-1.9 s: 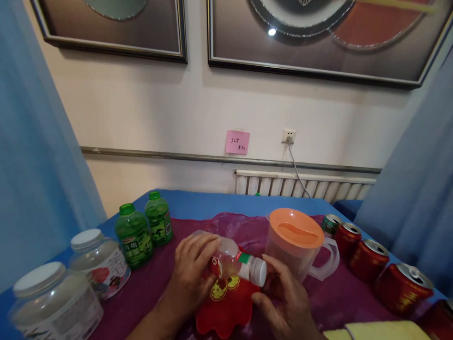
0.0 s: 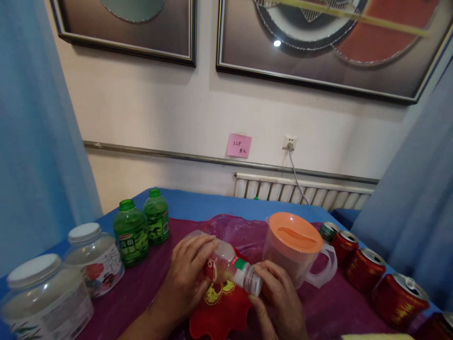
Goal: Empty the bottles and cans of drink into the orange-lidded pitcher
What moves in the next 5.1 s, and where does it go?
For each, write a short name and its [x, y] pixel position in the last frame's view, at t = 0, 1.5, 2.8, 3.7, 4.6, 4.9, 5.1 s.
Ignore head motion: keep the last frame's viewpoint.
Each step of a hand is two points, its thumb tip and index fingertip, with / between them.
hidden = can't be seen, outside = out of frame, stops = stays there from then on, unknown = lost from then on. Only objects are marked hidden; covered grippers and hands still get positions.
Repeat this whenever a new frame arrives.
small clear plastic bottle with red and green label: [221, 260] [214, 253] [222, 254] [221, 260] [220, 263] stops
clear pitcher with orange lid: [291, 253] [291, 253] hidden [283, 226] [278, 222] stops
left hand: [204, 266]/[219, 244] [216, 263]/[210, 239] [217, 274]/[213, 245] [217, 283]/[216, 250] [217, 284]/[216, 255] stops

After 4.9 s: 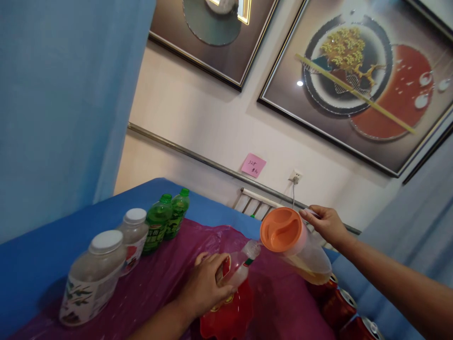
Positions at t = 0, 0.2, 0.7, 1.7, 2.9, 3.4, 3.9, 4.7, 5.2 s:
right hand: [299, 211]/[316, 223] [299, 211]/[316, 223] [299, 211]/[318, 223] [300, 212]/[321, 223] [303, 214]/[321, 226] [303, 213]/[323, 225] stops

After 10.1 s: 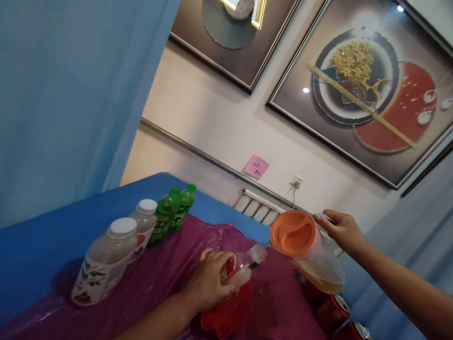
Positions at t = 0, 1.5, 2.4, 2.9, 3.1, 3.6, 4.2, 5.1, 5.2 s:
left hand: [240, 286]/[233, 271] [238, 292]/[232, 274] [238, 288]/[234, 271] [230, 282]/[235, 257] [229, 280]/[233, 256] stops

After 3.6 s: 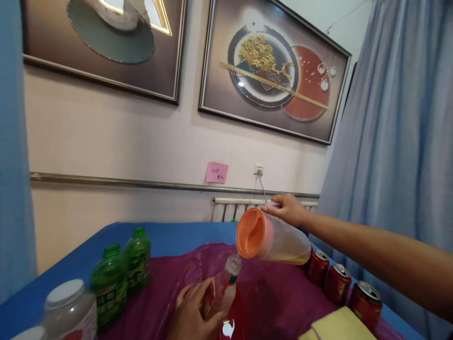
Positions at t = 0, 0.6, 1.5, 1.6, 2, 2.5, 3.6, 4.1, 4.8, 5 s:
clear pitcher with orange lid: [273, 239] [273, 239] [274, 239] [274, 239] [274, 240] [274, 240] [275, 240] [272, 246] [267, 266] [270, 268]
left hand: [216, 314]/[212, 282] [215, 313]/[213, 282] [216, 313]/[213, 282] [216, 313]/[213, 282] [217, 312]/[213, 282] [218, 312]/[214, 281] [219, 312]/[216, 283] [218, 312]/[214, 281] [220, 299]/[212, 275] [220, 297]/[212, 276]
right hand: [260, 209]/[280, 210] [260, 209]/[281, 210] [261, 209]/[282, 210] [261, 209]/[282, 210] [261, 209]/[282, 211] [261, 210]/[282, 212] [260, 212]/[281, 212] [268, 213]/[286, 221] [291, 243]/[296, 262] [298, 252]/[296, 262]

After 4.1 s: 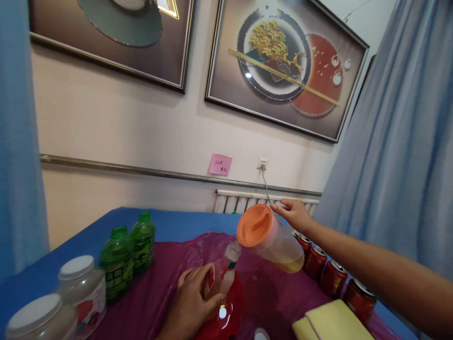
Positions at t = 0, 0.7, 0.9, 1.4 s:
clear pitcher with orange lid: [271, 238] [265, 257] stops
left hand: [217, 295]/[214, 266] [219, 283]/[212, 261] stops
right hand: [270, 206]/[288, 214] [290, 236]/[294, 254] [296, 245]/[293, 254] outside/[263, 319]

